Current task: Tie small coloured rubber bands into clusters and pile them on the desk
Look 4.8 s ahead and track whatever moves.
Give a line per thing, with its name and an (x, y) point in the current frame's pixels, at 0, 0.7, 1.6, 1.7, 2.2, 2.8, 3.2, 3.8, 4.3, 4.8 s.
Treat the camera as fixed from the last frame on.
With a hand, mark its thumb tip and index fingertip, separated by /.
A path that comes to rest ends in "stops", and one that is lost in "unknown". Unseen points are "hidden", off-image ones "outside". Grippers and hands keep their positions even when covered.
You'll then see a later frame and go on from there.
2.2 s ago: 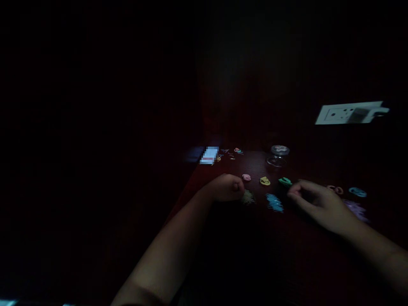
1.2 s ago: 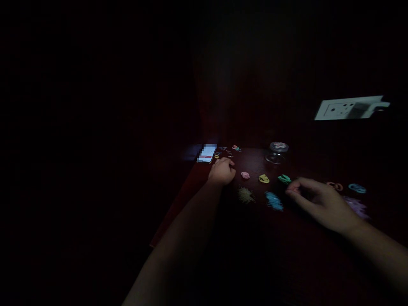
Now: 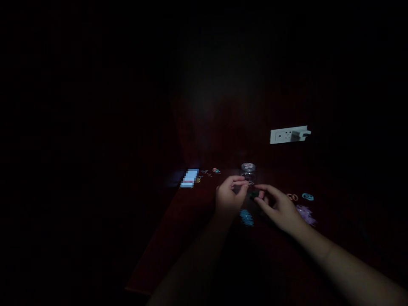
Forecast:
small rubber band cluster: (255, 192) (254, 197) stops
small yellowish rubber band: (247, 184) (252, 196) (253, 199) (252, 198) (251, 197) (253, 199) (252, 199) hidden hidden (254, 199)
left hand: (245, 187)/(244, 181) (252, 198)/(251, 194) (252, 200)/(251, 195) (252, 200)/(251, 195) (248, 199)/(249, 195) (250, 201)/(250, 201) (250, 201)/(250, 199) (202, 181)/(195, 172) (192, 177)/(192, 169) (256, 203)/(255, 197)
right hand: (256, 198)/(254, 189) (257, 198)/(255, 197) (258, 198)/(256, 200) (257, 198)/(257, 201) stops

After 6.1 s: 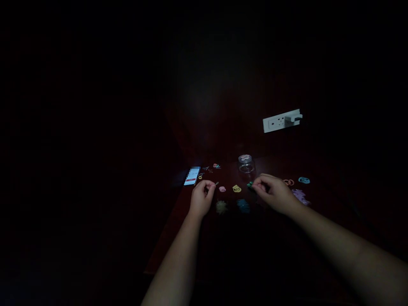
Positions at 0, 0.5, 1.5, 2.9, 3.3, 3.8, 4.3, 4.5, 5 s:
small yellowish rubber band: (217, 184) (218, 202) (219, 202) hidden hidden hidden hidden hidden hidden
small thin rubber band: hidden hidden hidden hidden (213, 175) (245, 178) (248, 182) stops
left hand: (214, 186)/(215, 187) (218, 203)/(218, 204) (218, 202)/(220, 202) (214, 177)/(213, 171) (212, 177)/(214, 173) (243, 179)/(243, 177) (245, 184)/(247, 183) (247, 185)/(249, 185) (248, 184)/(247, 181)

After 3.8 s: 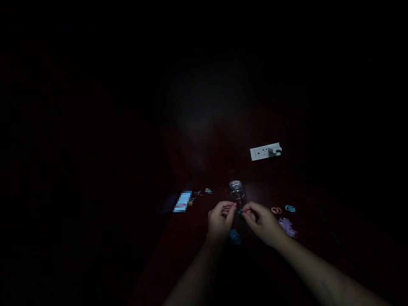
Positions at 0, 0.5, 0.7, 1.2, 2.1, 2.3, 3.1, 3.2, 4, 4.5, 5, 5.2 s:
small thin rubber band: (236, 205) (239, 209) (239, 211) (240, 210) (239, 211) stops
left hand: (235, 206)/(234, 204) (237, 212)/(238, 210) (238, 212)/(240, 212) (239, 212)/(238, 208) (236, 214)/(237, 211) (238, 214)/(239, 212) (238, 213)/(239, 214) stops

